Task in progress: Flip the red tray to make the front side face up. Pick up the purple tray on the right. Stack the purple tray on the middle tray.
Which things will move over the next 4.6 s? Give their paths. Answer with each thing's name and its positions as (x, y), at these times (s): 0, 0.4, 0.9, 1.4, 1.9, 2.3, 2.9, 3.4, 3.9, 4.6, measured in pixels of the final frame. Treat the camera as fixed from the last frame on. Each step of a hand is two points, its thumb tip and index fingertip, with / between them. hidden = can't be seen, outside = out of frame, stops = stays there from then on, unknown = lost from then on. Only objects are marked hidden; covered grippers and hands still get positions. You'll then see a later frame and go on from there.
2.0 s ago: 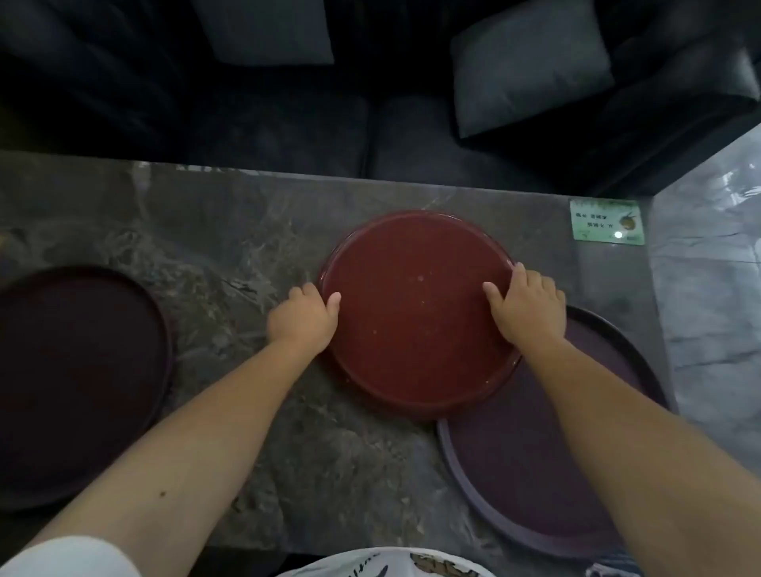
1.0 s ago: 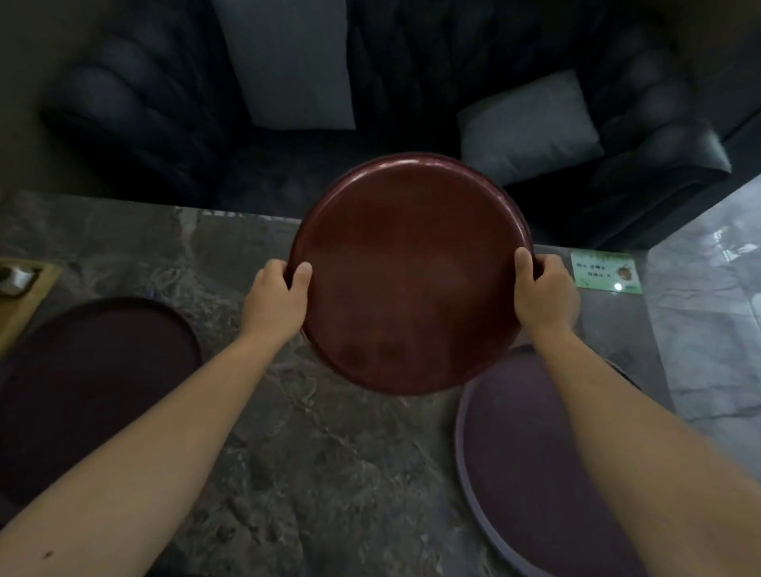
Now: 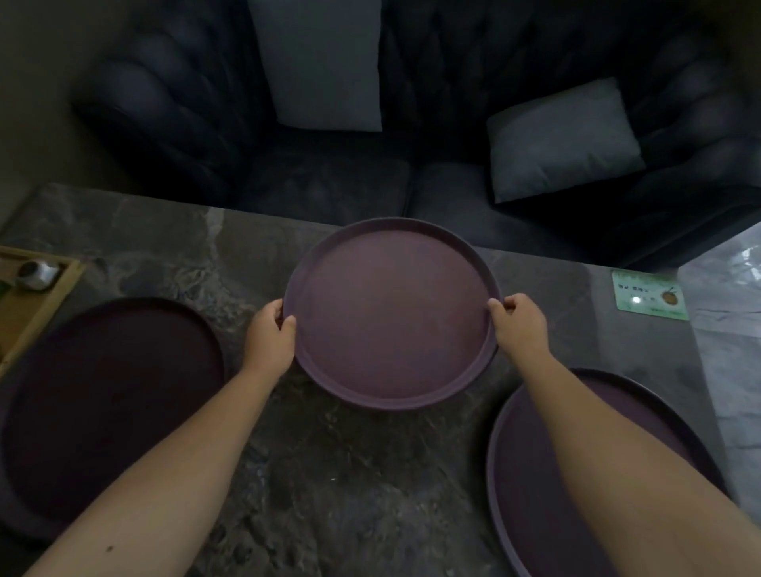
round tray with red underside and purple top: (392, 313) (389, 329) (385, 327) stops
round purple tray: (606, 494) (606, 494) (606, 494) (606, 494) (606, 494) (606, 494) (608, 506) (602, 502) (580, 479) (416, 362)
left hand: (291, 317)/(287, 302) (290, 323)/(280, 332) (288, 320)/(279, 330) (329, 364)/(314, 324) (427, 423)/(423, 369) (516, 453)/(505, 397) (516, 471)/(492, 426) (493, 452)/(470, 448) (462, 430)/(440, 434) (308, 332)/(294, 338)
right hand: (492, 300)/(499, 311) (481, 318)/(491, 324) (475, 317)/(489, 326) (461, 356)/(485, 323) (517, 450)/(547, 410) (625, 487)/(652, 450) (703, 505)/(736, 487) (717, 509)/(733, 517) (698, 468)/(711, 470) (521, 348)/(534, 349)

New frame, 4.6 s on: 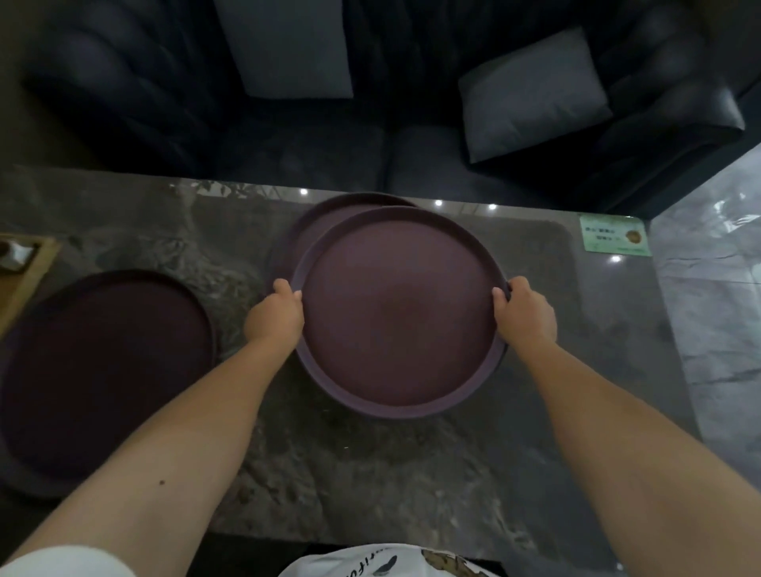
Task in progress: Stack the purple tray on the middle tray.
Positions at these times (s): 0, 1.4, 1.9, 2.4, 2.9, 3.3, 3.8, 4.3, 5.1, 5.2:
round purple tray: (400, 312) (370, 285) (373, 295) (321, 317) (180, 360) (115, 379) (119, 378) (120, 376) (140, 367) (165, 354)
left hand: (293, 291)/(280, 298) (277, 265)/(265, 273) (271, 277)/(259, 288) (182, 329)/(176, 346) (5, 417)/(11, 437) outside outside outside outside/(0, 417) (14, 371)/(25, 390)
right hand: (498, 291)/(510, 293) (460, 266)/(468, 275) (463, 268)/(470, 278) (417, 258)/(425, 275) (263, 276)/(281, 284) (193, 297)/(215, 301) (195, 304)/(216, 307) (196, 301)/(219, 303) (231, 302)/(256, 313) (262, 296)/(284, 310)

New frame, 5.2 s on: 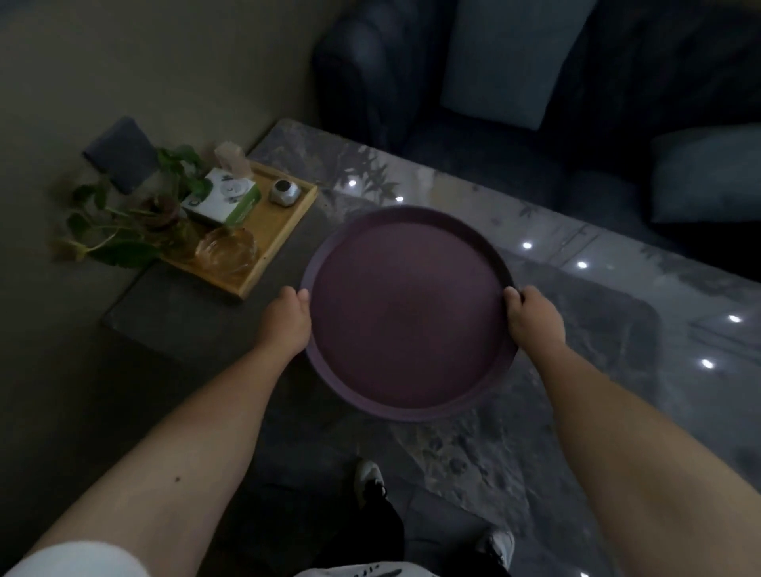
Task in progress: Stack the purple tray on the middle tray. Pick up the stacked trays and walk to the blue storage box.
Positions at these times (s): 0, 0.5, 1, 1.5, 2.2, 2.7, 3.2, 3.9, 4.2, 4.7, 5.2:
round purple tray: (409, 313) (667, 424) outside outside outside outside outside outside outside outside outside
left hand: (303, 288)/(298, 307) (558, 326)/(530, 333) outside outside outside outside outside outside outside outside outside
right hand: (509, 288)/(516, 307) outside outside outside outside outside outside outside outside outside outside

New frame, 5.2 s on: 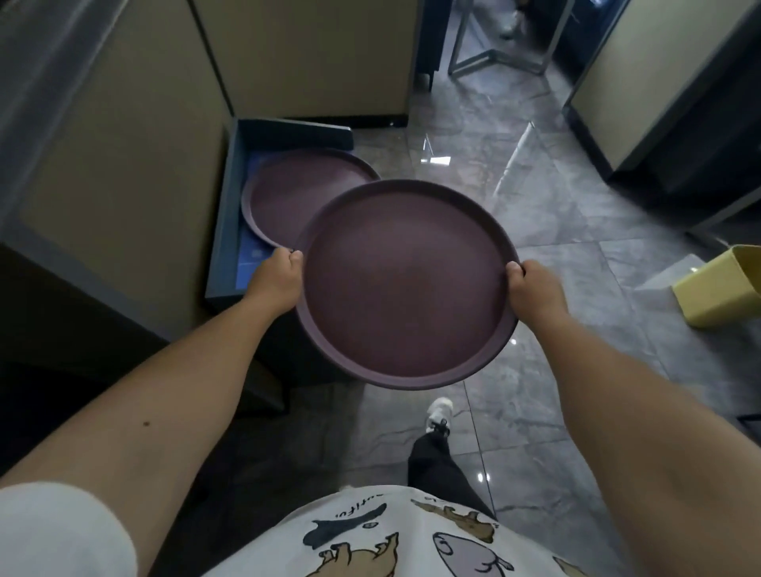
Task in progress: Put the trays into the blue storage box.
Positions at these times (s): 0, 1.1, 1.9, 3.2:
round purple tray: (408, 283) (333, 182) (328, 186) (321, 196)
left hand: (295, 251)/(291, 272) (246, 204)/(253, 226) (279, 231)/(287, 253) (276, 241)/(279, 258)
right hand: (514, 263)/(516, 284) (379, 132)/(390, 144) (338, 136)/(349, 140) (335, 149)/(346, 152)

